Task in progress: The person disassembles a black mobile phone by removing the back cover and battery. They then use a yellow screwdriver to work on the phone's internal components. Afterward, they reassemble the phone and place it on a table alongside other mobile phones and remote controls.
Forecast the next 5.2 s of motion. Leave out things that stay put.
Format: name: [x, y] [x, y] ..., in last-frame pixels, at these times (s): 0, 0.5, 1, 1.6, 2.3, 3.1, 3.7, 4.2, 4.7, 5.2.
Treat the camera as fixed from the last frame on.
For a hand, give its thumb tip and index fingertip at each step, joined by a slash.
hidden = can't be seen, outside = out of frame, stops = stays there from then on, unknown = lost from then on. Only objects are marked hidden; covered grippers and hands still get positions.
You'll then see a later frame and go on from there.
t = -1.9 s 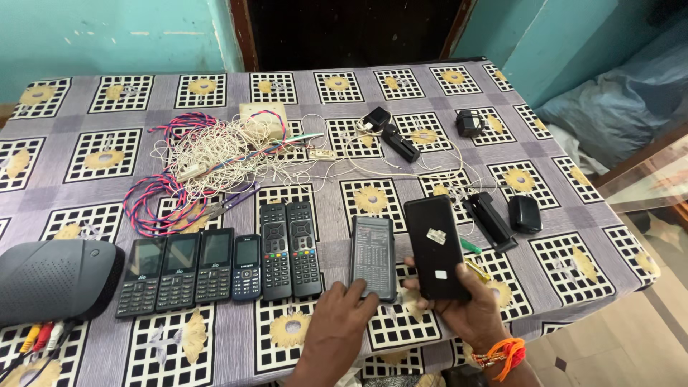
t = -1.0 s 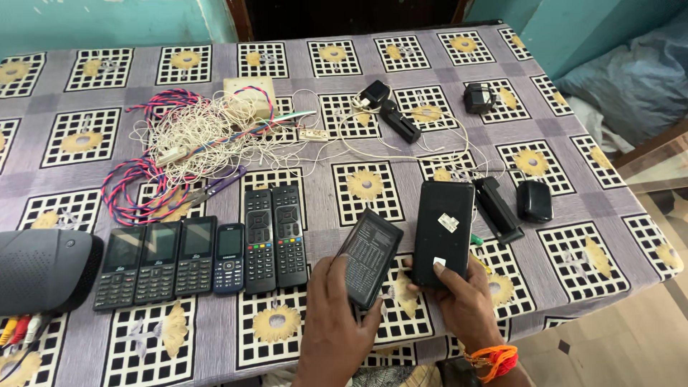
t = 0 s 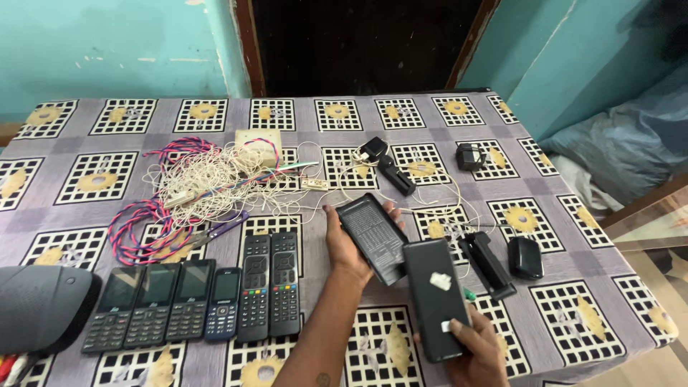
black phone-like device with white stickers: [436, 299] [410, 314] [407, 303] [411, 301] [413, 295] [400, 277] [400, 270] [403, 265] stops
black cover with printed inside: [375, 238] [369, 231] [370, 229] [375, 233] [391, 238] [374, 230] [379, 221] hidden hidden hidden
left hand: [323, 206]/[376, 199] [321, 203]/[376, 196] [322, 202]/[377, 197] [330, 205]/[372, 188] [352, 211]/[397, 199] [332, 209]/[370, 195] [345, 212]/[384, 199] [355, 215]/[397, 204] [361, 216]/[405, 206] [366, 217]/[405, 207]
right hand: [453, 323]/[439, 300] [437, 323]/[419, 314] [430, 318]/[424, 284] [427, 313]/[429, 278] [425, 312]/[435, 280] [422, 321]/[431, 276] [415, 318]/[433, 273] [415, 313]/[432, 275] stops

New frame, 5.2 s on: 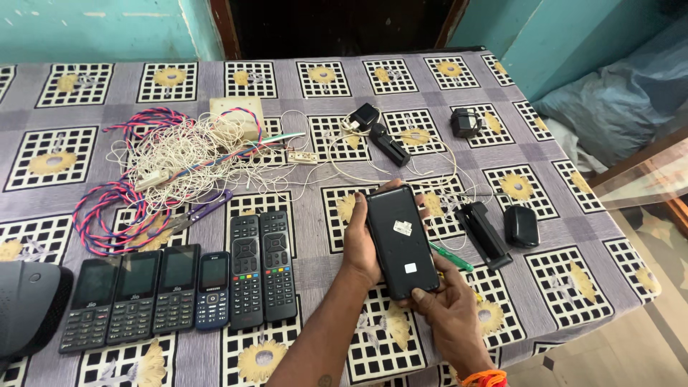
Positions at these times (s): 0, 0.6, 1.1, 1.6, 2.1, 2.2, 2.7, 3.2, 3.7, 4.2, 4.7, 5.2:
black phone-like device with white stickers: [402, 242] [396, 254] [349, 283] [341, 289] [321, 265] [317, 259] [314, 256] stops
black cover with printed inside: hidden hidden [349, 283] [341, 289] [321, 265] [317, 259] [314, 256] stops
black remote control: [277, 266] [277, 266] [277, 266] [277, 266] [277, 266] [277, 266] [277, 266] [277, 266] [277, 266] [272, 252] [293, 311] [289, 328]
left hand: [356, 192]/[398, 180] [364, 230]/[351, 211] [341, 286]/[356, 290] [309, 353]/[293, 311] [248, 345]/[221, 296] [243, 342]/[204, 294] [240, 326]/[195, 285] [238, 324]/[200, 287] [237, 325]/[213, 291] [237, 329]/[220, 299] [285, 336]/[281, 311] [293, 356]/[286, 337]
right hand: [414, 289]/[425, 254] [420, 288]/[421, 262] [371, 339]/[366, 304] [363, 344]/[364, 306] [330, 319]/[335, 274] [321, 316]/[331, 270] [321, 314]/[330, 271] [288, 322]/[286, 272] [284, 308]/[273, 280] [290, 298]/[282, 268] [303, 319]/[302, 300] [303, 340]/[306, 322]

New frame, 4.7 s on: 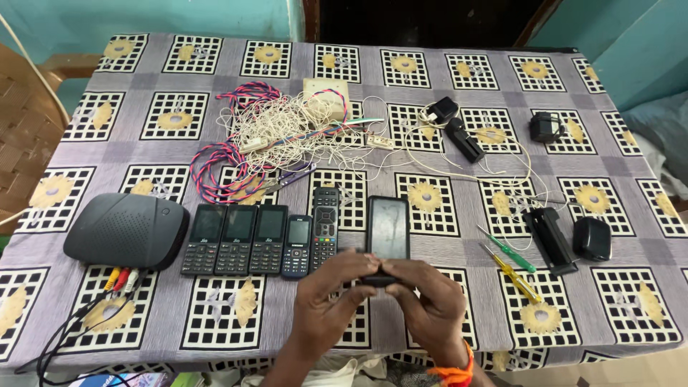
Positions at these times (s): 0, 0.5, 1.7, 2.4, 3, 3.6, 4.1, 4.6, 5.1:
black remote control: [375, 276] [371, 290] [392, 284] [404, 305] [397, 304] stops
yellow screwdriver: [513, 274] [513, 274] [513, 274] [500, 265] [510, 270] [483, 293] [489, 300] [480, 300] [475, 302]
left hand: [374, 294]/[374, 272] [379, 313]/[376, 295] [397, 317]/[384, 266] [414, 326]/[408, 285] [422, 318]/[421, 286] [406, 330]/[442, 297] [407, 327]/[440, 298] [416, 328]/[437, 303] [418, 326]/[436, 301]
right hand: [385, 285]/[388, 268] [385, 302]/[390, 287] [408, 283]/[403, 274] [506, 277]/[512, 257] [511, 270]/[515, 258] [490, 295]/[491, 279] [490, 301]/[501, 290] [491, 302]/[494, 292] [482, 301]/[483, 292]

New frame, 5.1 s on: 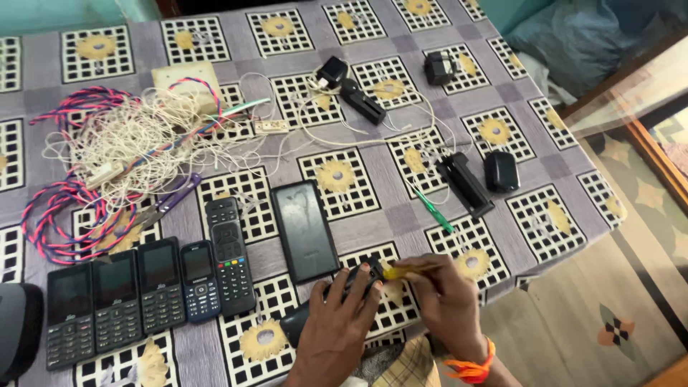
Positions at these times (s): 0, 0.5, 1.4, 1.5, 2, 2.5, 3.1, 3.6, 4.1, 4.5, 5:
black remote control: [333, 300] [336, 297] [336, 295] [340, 294] [353, 299] [338, 306] [339, 307] [341, 286] [348, 290] [356, 285] [357, 278]
yellow screwdriver: [413, 269] [417, 246] [438, 247] [447, 253] [447, 279] [461, 262] [432, 270] [427, 263] [433, 278] [408, 253] [411, 239]
left hand: [363, 315]/[374, 285] [361, 313]/[373, 275] [352, 308]/[368, 268] [360, 301]/[370, 268] [374, 311]/[365, 281] [352, 319]/[374, 280] [368, 307]/[363, 278] [349, 305]/[324, 251] [351, 301]/[340, 258] [356, 301]/[347, 258] [336, 316]/[337, 288]
right hand: [416, 271]/[414, 262] [418, 248]/[420, 237] [441, 247]/[444, 238] [448, 253]/[452, 243] [442, 281]/[444, 268] [458, 265]/[466, 255] [424, 270]/[428, 263] [428, 261]/[426, 249] [431, 267]/[424, 257] [386, 265]/[374, 254] [389, 252]/[379, 245]

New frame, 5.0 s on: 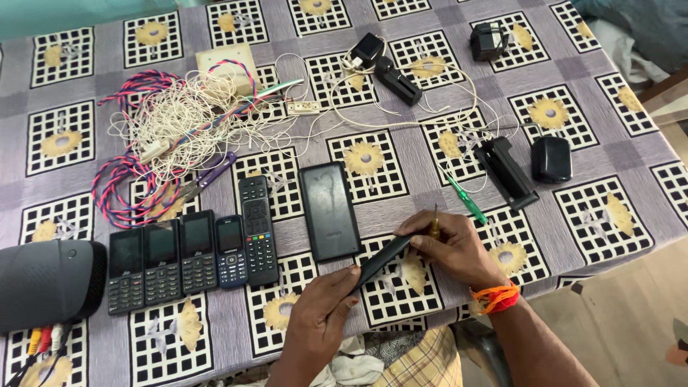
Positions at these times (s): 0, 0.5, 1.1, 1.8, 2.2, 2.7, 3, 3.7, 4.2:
black remote control: [376, 264] [368, 273] [331, 271] [301, 258] [287, 234] [278, 219] stops
yellow screwdriver: [434, 228] [439, 240] [382, 303] [324, 304] [295, 280] [354, 207] stops
left hand: [353, 299]/[355, 272] [353, 305]/[342, 270] [274, 292]/[251, 252] [305, 309]/[289, 265] [280, 304]/[272, 280] [268, 297]/[256, 274] [262, 289]/[242, 264] [257, 283]/[245, 260] [256, 281]/[246, 258]
right hand: [412, 240]/[402, 233] [420, 249]/[411, 238] [372, 303]/[368, 278] [329, 305]/[331, 260] [309, 283]/[318, 250] [373, 211]/[372, 197] [356, 220]/[360, 198] [294, 280]/[285, 238] [291, 278]/[284, 244]

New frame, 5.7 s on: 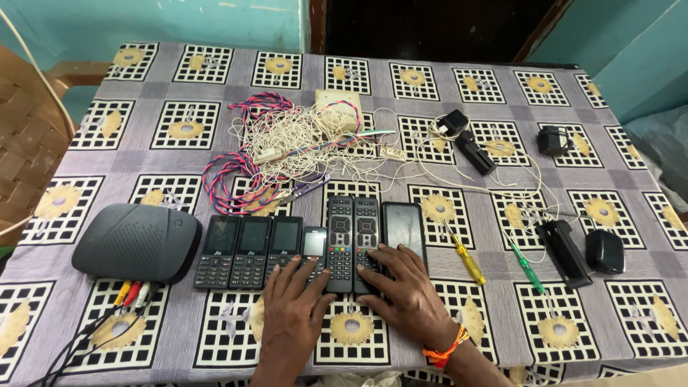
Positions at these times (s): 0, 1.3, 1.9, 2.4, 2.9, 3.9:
black phone-like device with white stickers: [404, 242] [403, 241] [423, 244] [414, 244] [407, 254] [408, 250]
black cover with printed inside: [404, 242] [403, 241] [423, 244] [414, 244] [407, 254] [408, 250]
left hand: [331, 294]/[325, 271] [305, 308]/[319, 268] [306, 305]/[321, 269] [361, 312]/[353, 281] [376, 307]/[364, 274] [393, 332]/[387, 310]
right hand: [359, 303]/[361, 270] [390, 292]/[384, 256] [406, 282]/[417, 257] [424, 300]/[420, 251] [406, 307]/[406, 264] [431, 290]/[430, 251]

